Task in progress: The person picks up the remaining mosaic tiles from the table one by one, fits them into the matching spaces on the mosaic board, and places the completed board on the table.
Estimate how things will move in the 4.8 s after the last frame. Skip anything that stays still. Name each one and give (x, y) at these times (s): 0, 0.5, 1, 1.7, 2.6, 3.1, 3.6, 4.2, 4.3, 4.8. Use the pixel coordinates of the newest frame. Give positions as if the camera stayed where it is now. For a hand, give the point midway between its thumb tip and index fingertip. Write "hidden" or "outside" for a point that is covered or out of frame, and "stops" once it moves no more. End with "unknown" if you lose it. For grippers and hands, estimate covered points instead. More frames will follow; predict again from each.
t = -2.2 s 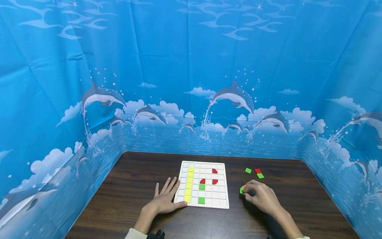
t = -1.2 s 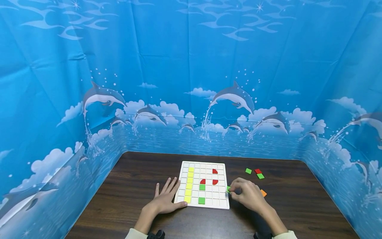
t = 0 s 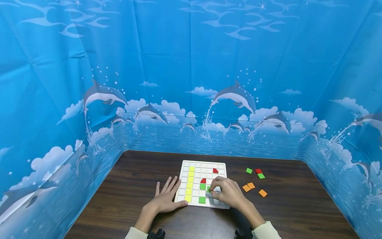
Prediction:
green square tile: (209, 190) (203, 193) stops
right hand: (206, 193) (199, 196) (198, 196) (198, 197) (201, 198) (212, 192) (228, 186) (247, 180) (250, 179) (255, 178)

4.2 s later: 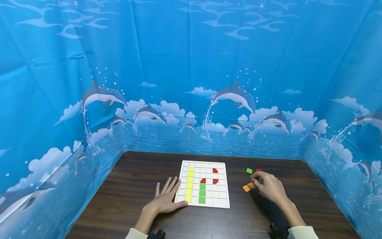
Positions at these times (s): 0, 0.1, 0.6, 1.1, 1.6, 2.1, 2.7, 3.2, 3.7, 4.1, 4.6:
green square tile: (261, 176) (261, 176) (261, 176) (260, 175) (261, 176) (261, 176) (261, 176) (258, 177) (252, 179) (247, 180) (241, 180)
right hand: (247, 180) (250, 179) (256, 178) (257, 178) (257, 178) (257, 178) (257, 179) (255, 180) (248, 183) (244, 184) (237, 184)

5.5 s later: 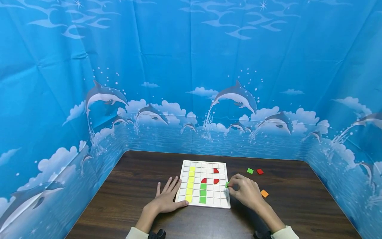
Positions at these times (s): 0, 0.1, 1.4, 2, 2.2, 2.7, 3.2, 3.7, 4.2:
green square tile: (228, 185) (226, 186) (210, 200) stops
right hand: (224, 189) (222, 190) (205, 204) (206, 206) (205, 206) (206, 206) (207, 204) (215, 196) (226, 188)

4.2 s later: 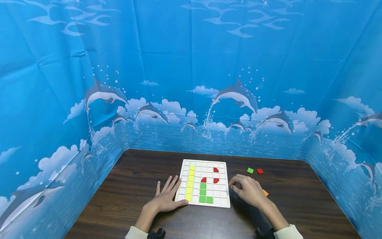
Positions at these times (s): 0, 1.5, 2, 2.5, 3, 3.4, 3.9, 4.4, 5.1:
green square tile: (250, 171) (250, 170) (250, 170) (250, 171) (250, 171) (249, 172) (248, 172) (246, 173) (240, 175)
right hand: (226, 187) (247, 171) (248, 172) (247, 174) (247, 175) (247, 175) (246, 176) (244, 176) (237, 179)

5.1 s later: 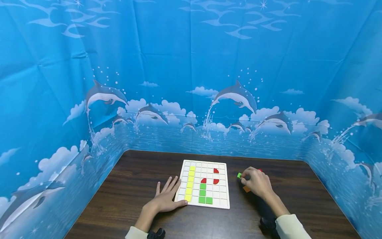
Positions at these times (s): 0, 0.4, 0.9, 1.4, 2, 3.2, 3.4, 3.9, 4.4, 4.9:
green square tile: (240, 175) (234, 179) (228, 184) (220, 193) (216, 201) stops
right hand: (237, 179) (231, 183) (225, 189) (218, 198) (213, 205) (213, 205) (213, 205) (217, 201) (228, 189) (241, 182)

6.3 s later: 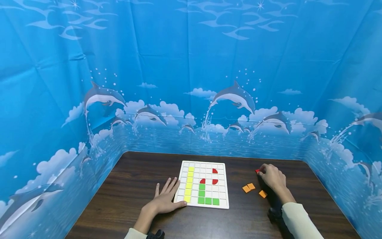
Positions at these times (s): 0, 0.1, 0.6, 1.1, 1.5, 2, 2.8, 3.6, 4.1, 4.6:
red square tile: (258, 171) (258, 171) (259, 171) (258, 172) (258, 173) (256, 173) (250, 171) (240, 171) (232, 170) (225, 171)
right hand: (256, 173) (255, 173) (256, 173) (256, 174) (256, 174) (254, 175) (247, 174) (237, 174) (229, 174) (222, 175)

